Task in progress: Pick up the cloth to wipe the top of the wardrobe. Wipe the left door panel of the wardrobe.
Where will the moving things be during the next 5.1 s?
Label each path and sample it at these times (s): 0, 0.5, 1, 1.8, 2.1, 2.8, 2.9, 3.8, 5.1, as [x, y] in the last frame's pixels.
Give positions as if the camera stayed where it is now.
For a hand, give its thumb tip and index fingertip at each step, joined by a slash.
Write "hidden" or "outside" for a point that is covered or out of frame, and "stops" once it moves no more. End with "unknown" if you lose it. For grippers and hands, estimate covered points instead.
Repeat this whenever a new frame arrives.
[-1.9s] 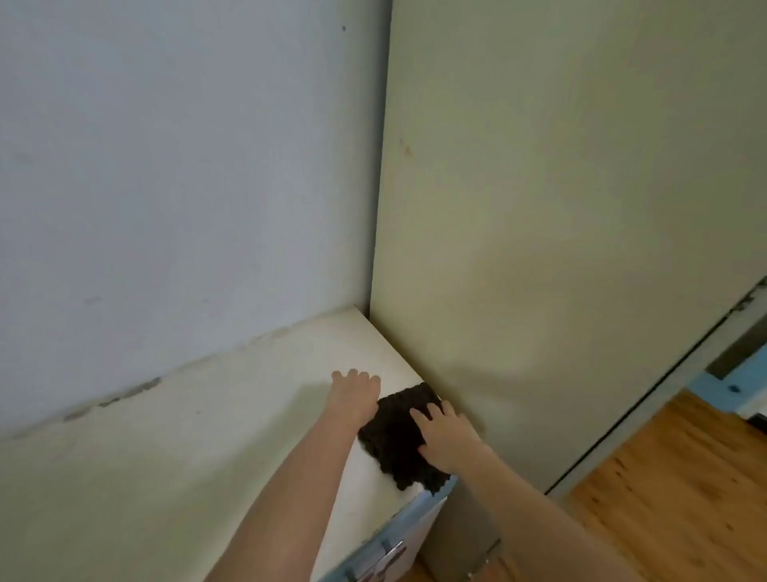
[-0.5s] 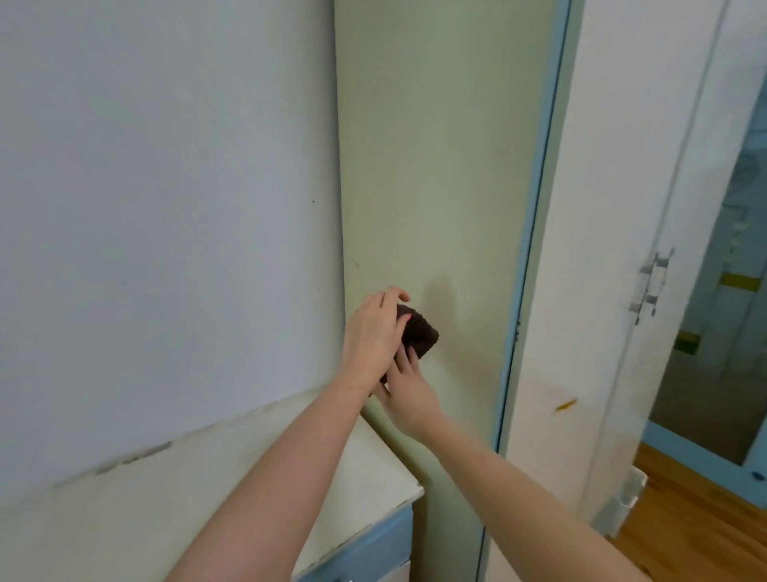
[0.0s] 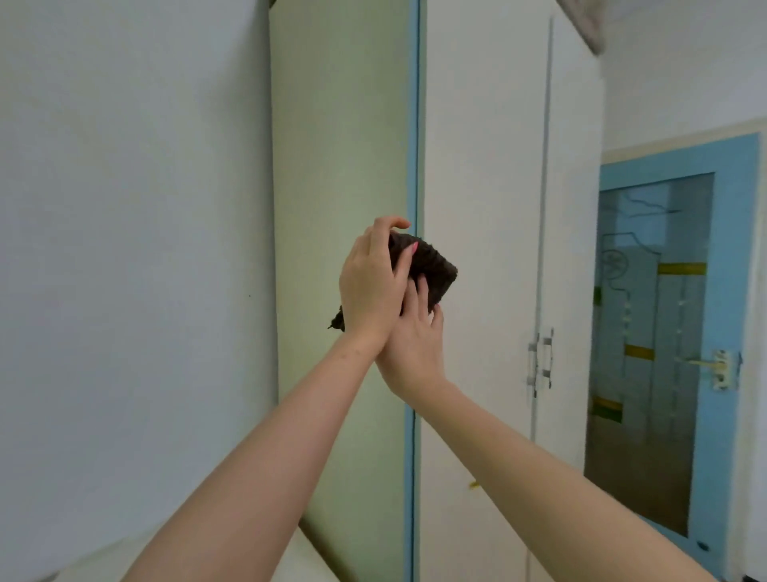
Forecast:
dark brown cloth: [405, 278] [506, 199] [539, 104] outside outside [475, 26] [489, 31] [533, 107] [504, 118]
left hand: [411, 244]/[404, 225] [511, 156]/[513, 141] [541, 91]/[537, 77] [473, 93]/[478, 57] [469, 100]/[473, 67] [497, 99]/[500, 67] [507, 101]/[512, 65] [522, 112]/[524, 81] [508, 150]/[504, 131]
right hand: [365, 317]/[395, 266] [462, 216]/[484, 190] [502, 112]/[541, 79] outside outside [459, 35]/outside [477, 36]/[475, 1] [523, 99]/[521, 76] [490, 105]/[496, 75]

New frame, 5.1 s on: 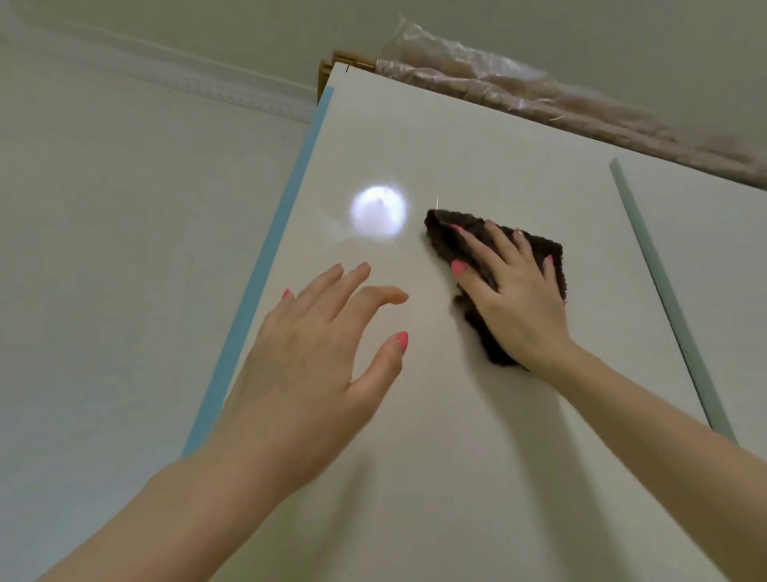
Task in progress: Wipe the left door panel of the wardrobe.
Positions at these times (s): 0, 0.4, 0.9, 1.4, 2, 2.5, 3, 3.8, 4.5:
dark brown cloth: [501, 276] [396, 256] [317, 323] [381, 394] [618, 414] [709, 501] outside [550, 562] outside
left hand: [407, 324]/[417, 289] [335, 334]/[350, 294] [262, 349]/[283, 285] [328, 376]/[344, 315] [512, 548]/[492, 450] outside/[632, 580] outside outside outside
right hand: [457, 260]/[455, 218] [364, 255]/[344, 214] [287, 342]/[245, 305] [378, 436]/[324, 384] [586, 433]/[555, 372] [673, 485]/[644, 420] outside outside/[490, 476] outside

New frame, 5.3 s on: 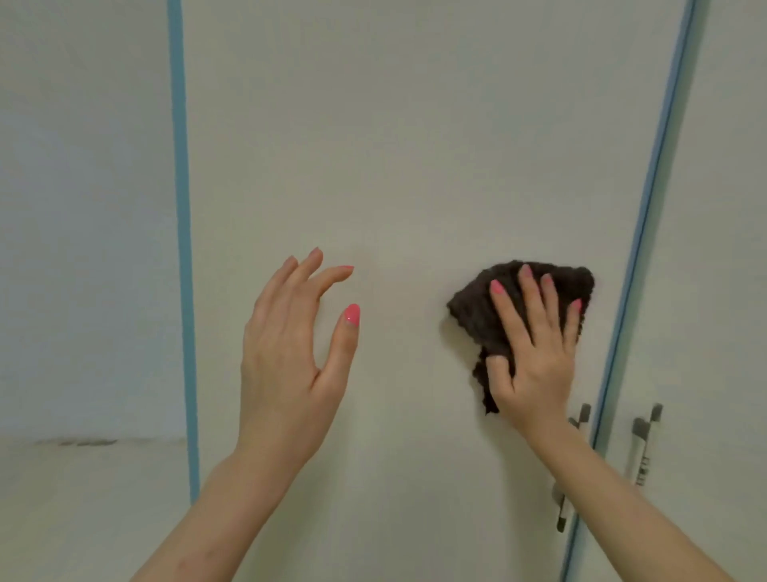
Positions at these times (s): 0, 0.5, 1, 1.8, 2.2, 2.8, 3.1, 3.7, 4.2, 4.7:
dark brown cloth: [523, 322] [556, 344] [511, 467] [395, 448] [344, 353] [323, 398] [297, 551] outside [394, 540] [471, 518]
left hand: [348, 308]/[348, 268] [421, 355]/[417, 313] [431, 383]/[425, 344] [317, 465]/[306, 415] [261, 462]/[260, 413] [219, 492]/[232, 442] [240, 545]/[256, 484] outside/[300, 529] outside/[331, 561] outside
right hand: [499, 341]/[499, 276] [523, 352]/[561, 295] [484, 476]/[484, 429] [373, 473]/[350, 425] [326, 369]/[309, 316] [324, 414]/[282, 373] outside/[253, 575] outside [379, 560]/[337, 541] [451, 523]/[440, 480]

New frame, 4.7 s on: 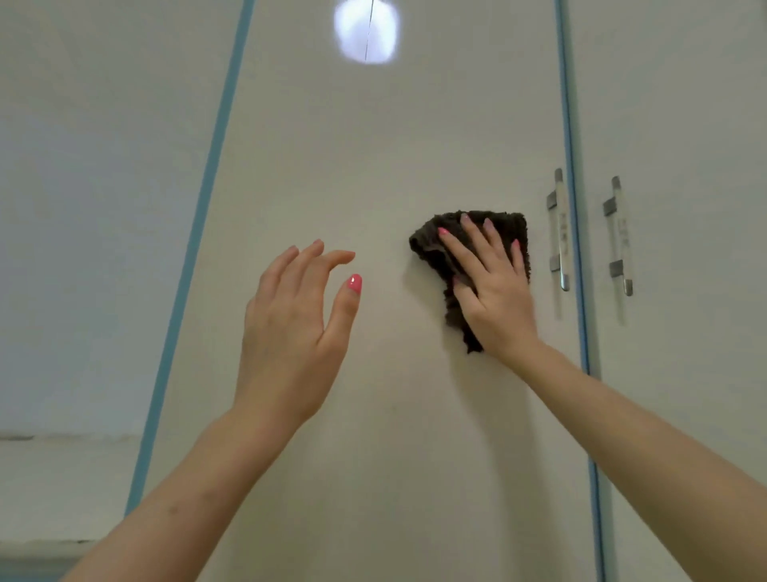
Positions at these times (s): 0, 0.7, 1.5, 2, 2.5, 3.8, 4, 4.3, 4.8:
dark brown cloth: [477, 266] [520, 397] [355, 452] outside outside outside [516, 546] outside outside
left hand: [351, 279]/[355, 252] [338, 320]/[346, 286] [252, 388]/[270, 343] [185, 452]/[200, 388] [214, 490]/[234, 418] outside/[360, 516] outside/[325, 547] outside outside
right hand: [457, 280]/[443, 227] [489, 399]/[513, 348] [369, 485]/[314, 452] outside outside outside [475, 547]/[485, 476] outside outside

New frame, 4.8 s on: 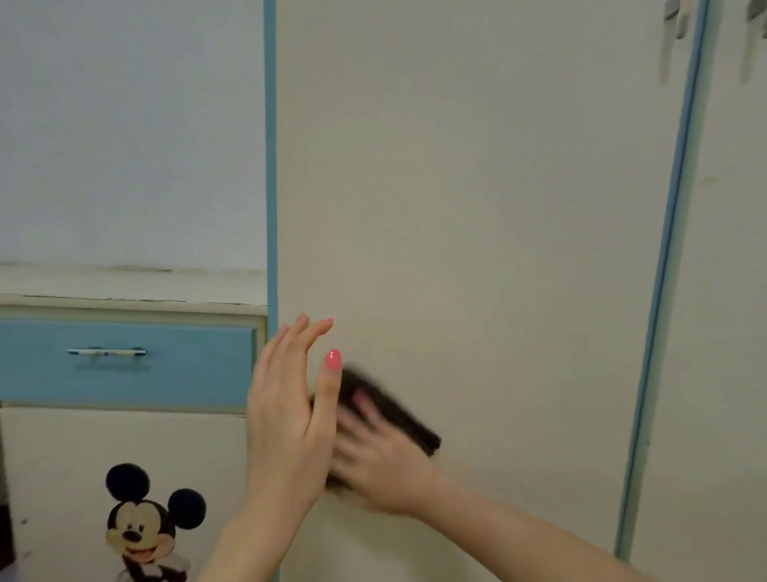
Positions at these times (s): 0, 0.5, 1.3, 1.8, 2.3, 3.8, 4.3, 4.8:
dark brown cloth: [372, 430] [348, 378] [499, 513] [584, 455] [521, 390] outside [582, 395] [598, 162]
left hand: [327, 355]/[332, 318] [312, 371]/[312, 336] [371, 391]/[371, 353] [400, 410]/[402, 370] [382, 440]/[385, 405] [386, 517]/[393, 478] [453, 467]/[463, 436] [522, 127]/[539, 131]
right hand: [328, 464]/[303, 436] [308, 385]/[294, 351] [502, 521]/[464, 528] [560, 475]/[537, 428] [493, 400]/[484, 361] outside [563, 416]/[536, 384] [578, 187]/[557, 155]

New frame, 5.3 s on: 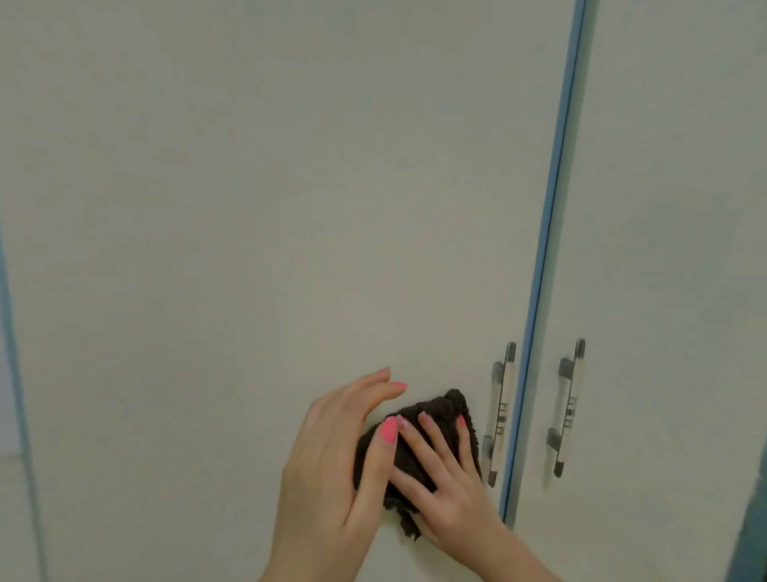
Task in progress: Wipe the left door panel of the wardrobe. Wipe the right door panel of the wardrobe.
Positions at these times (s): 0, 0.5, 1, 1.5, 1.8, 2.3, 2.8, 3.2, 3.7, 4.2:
dark brown cloth: [422, 456] [558, 71] outside outside outside outside outside outside outside outside
left hand: [384, 417]/[407, 384] [547, 80]/[548, 77] outside outside outside outside outside outside outside outside
right hand: [398, 473]/[380, 442] [549, 103]/[546, 9] outside outside outside outside outside outside outside outside

